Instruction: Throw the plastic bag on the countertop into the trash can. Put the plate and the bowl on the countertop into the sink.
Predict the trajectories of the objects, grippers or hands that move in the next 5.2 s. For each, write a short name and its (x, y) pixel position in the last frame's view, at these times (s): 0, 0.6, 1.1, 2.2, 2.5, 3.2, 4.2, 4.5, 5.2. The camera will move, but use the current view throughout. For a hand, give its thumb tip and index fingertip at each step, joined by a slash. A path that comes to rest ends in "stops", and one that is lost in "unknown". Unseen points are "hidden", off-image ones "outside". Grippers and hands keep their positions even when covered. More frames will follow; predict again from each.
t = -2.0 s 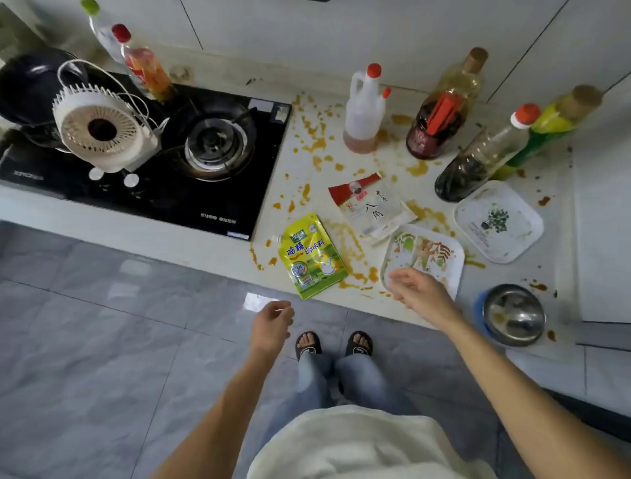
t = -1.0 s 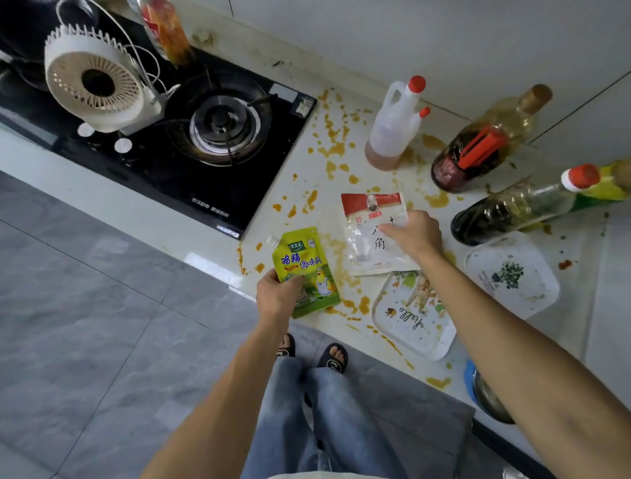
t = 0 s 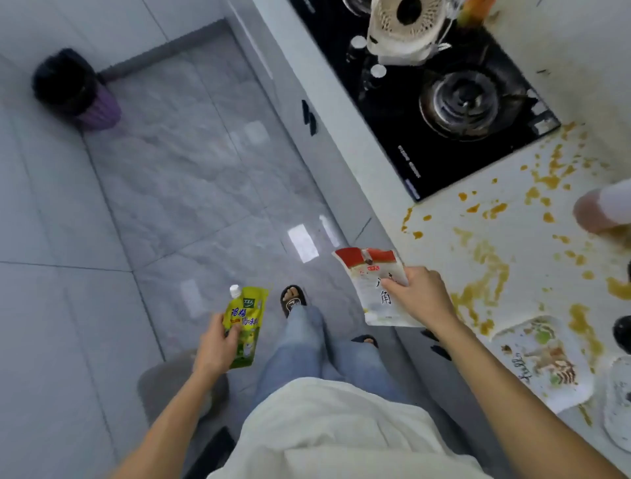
yellow-green seasoning pouch: (246, 324) (188, 266) (154, 231) (48, 114) (33, 126) outside (75, 103) (82, 106) (82, 106)
red and white plastic bag: (380, 285) (336, 246) (284, 163) (186, 67) (130, 32) (66, 12) (98, 92) (93, 97) (93, 97)
left hand: (236, 328)/(231, 327) (173, 265)/(177, 267) (138, 227)/(141, 224) (13, 97)/(22, 101) outside/(4, 110) outside (54, 87)/(56, 86) (50, 89)/(53, 91) outside
right hand: (383, 281)/(391, 288) (334, 236)/(340, 239) (276, 146)/(283, 152) (160, 39)/(171, 46) outside/(104, 5) outside (68, 70)/(74, 72) (70, 64)/(73, 66) outside

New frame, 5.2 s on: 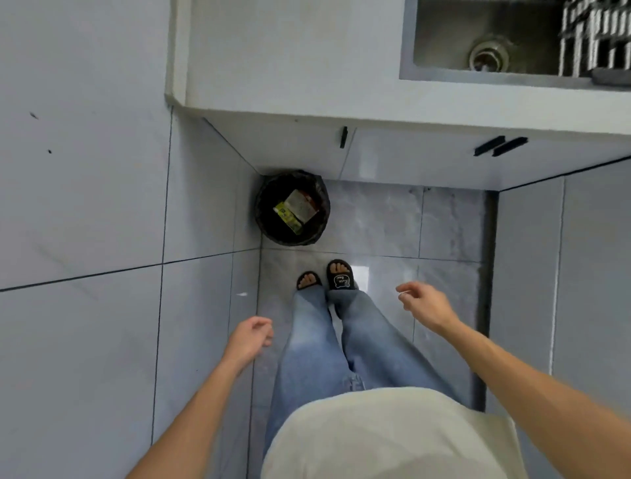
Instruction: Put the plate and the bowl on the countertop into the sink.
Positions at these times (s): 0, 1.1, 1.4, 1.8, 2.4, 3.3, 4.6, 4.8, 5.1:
left hand: (265, 329)/(271, 327) (397, 375)/(396, 369) (416, 428)/(414, 426) (433, 442)/(428, 445) outside outside unknown
right hand: (404, 296)/(398, 292) outside outside outside outside outside outside outside outside

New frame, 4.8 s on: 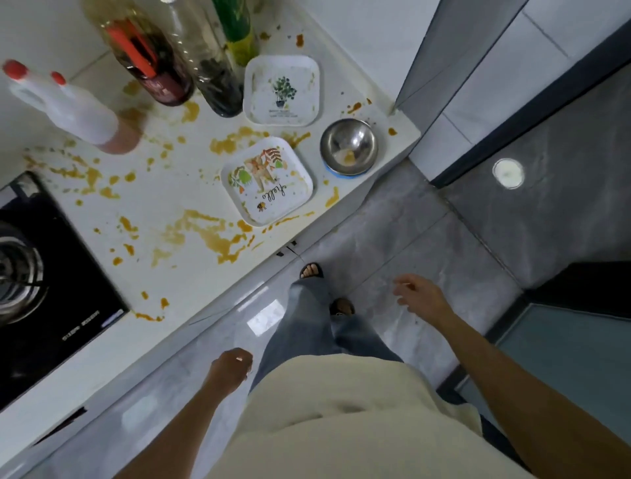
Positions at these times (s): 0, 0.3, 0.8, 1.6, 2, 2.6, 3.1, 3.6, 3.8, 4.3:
square white plate with deer and hello print: (267, 181) (267, 181) (267, 181) (268, 180) (246, 171) (254, 133) (310, 131) (407, 160) (418, 170) (393, 178)
square white plate with potted plant print: (282, 90) (282, 90) (282, 90) (286, 106) (290, 108) (289, 87) hidden hidden hidden hidden
small steel bowl: (349, 147) (349, 147) (349, 147) (349, 147) (349, 147) (349, 147) (346, 151) (344, 154) (346, 157) (278, 190)
left hand: (245, 361)/(247, 362) (260, 297)/(269, 300) (224, 203)/(223, 202) (232, 203)/(238, 208) (212, 191)/(221, 199) (208, 153)/(221, 163) (249, 140)/(263, 143) (329, 148)/(315, 155) (331, 159)/(327, 161) (267, 204)/(263, 201)
right hand: (400, 288)/(395, 286) (400, 281)/(399, 280) (326, 100)/(321, 105) (282, 66)/(286, 59) (297, 57)/(307, 63) (296, 86)/(297, 113) (345, 106)/(336, 119) (449, 136)/(434, 146) (459, 151)/(446, 158) (422, 157)/(414, 167)

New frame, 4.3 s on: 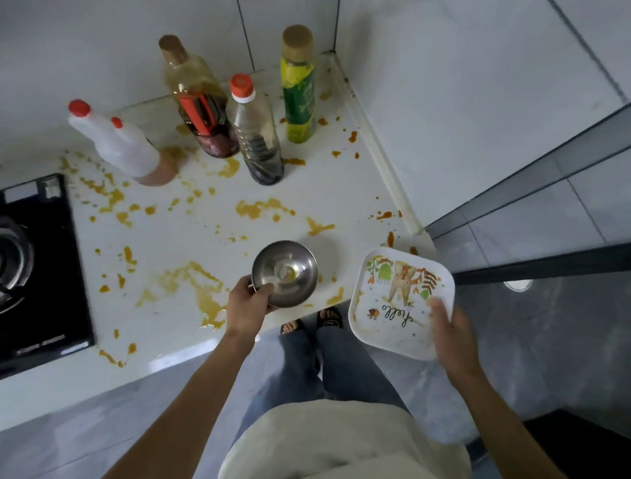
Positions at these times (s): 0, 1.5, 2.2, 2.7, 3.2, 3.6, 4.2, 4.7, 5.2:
square white plate with deer and hello print: (401, 302) outside outside outside outside outside outside outside outside
small steel bowl: (285, 274) outside outside outside outside outside outside outside outside
left hand: (269, 288)/(267, 282) outside outside outside outside outside outside outside outside
right hand: (435, 301)/(425, 302) (85, 474)/(106, 463) outside outside outside outside outside outside outside

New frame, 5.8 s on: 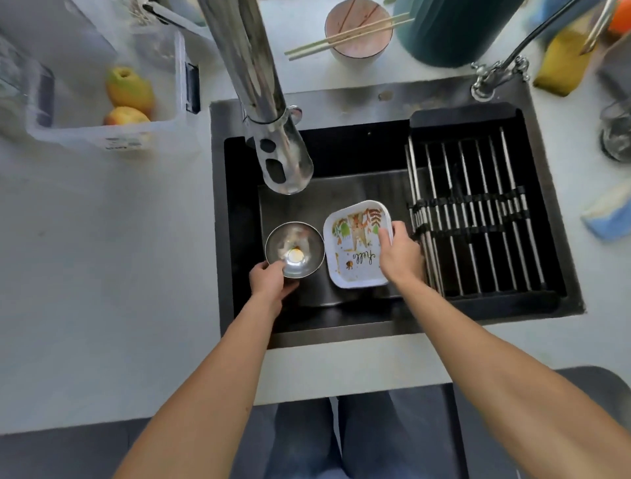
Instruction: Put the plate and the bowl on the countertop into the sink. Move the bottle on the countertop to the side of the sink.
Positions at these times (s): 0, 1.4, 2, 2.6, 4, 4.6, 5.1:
left hand: (285, 267)/(276, 263) (278, 339)/(288, 331) (302, 421)/(310, 425) outside outside outside outside
right hand: (385, 226)/(386, 234) (426, 354)/(408, 347) (459, 470)/(448, 464) outside outside outside outside

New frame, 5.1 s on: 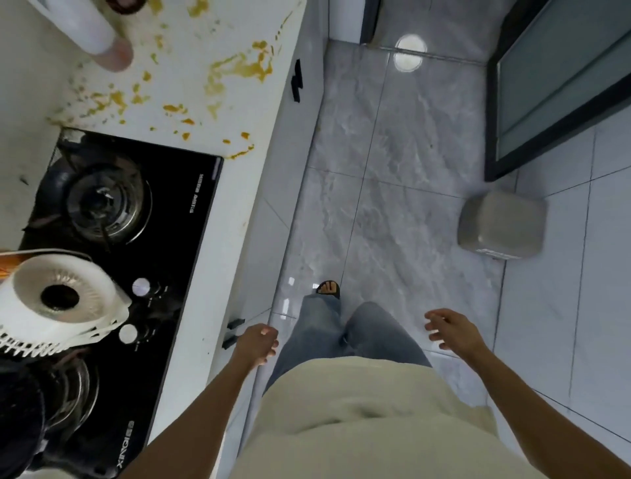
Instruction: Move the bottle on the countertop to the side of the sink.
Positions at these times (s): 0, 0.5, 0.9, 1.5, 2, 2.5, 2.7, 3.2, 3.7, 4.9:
white plastic jug with two red caps: (89, 28) (89, 28) (89, 28) (89, 28) (89, 28) (89, 28) (89, 28) (70, 24) (138, 28) (362, 185)
clear bottle of dark sauce with red cap: hidden outside outside outside outside outside outside outside outside (284, 113)
left hand: (273, 336)/(276, 341) (319, 208)/(320, 216) (312, 222)/(313, 229) (300, 138)/(305, 147) (285, 85)/(288, 78) (143, 27)/(131, 52) (114, 14)/(86, 58) (104, 9)/(72, 39) (170, 5)/(141, 39) (373, 153)/(362, 183)
right hand: (432, 318)/(426, 321) (469, 268)/(464, 275) (443, 149)/(439, 158) (417, 87)/(416, 95) (357, 10)/(355, 16) outside outside outside outside (318, 73)/(286, 78)

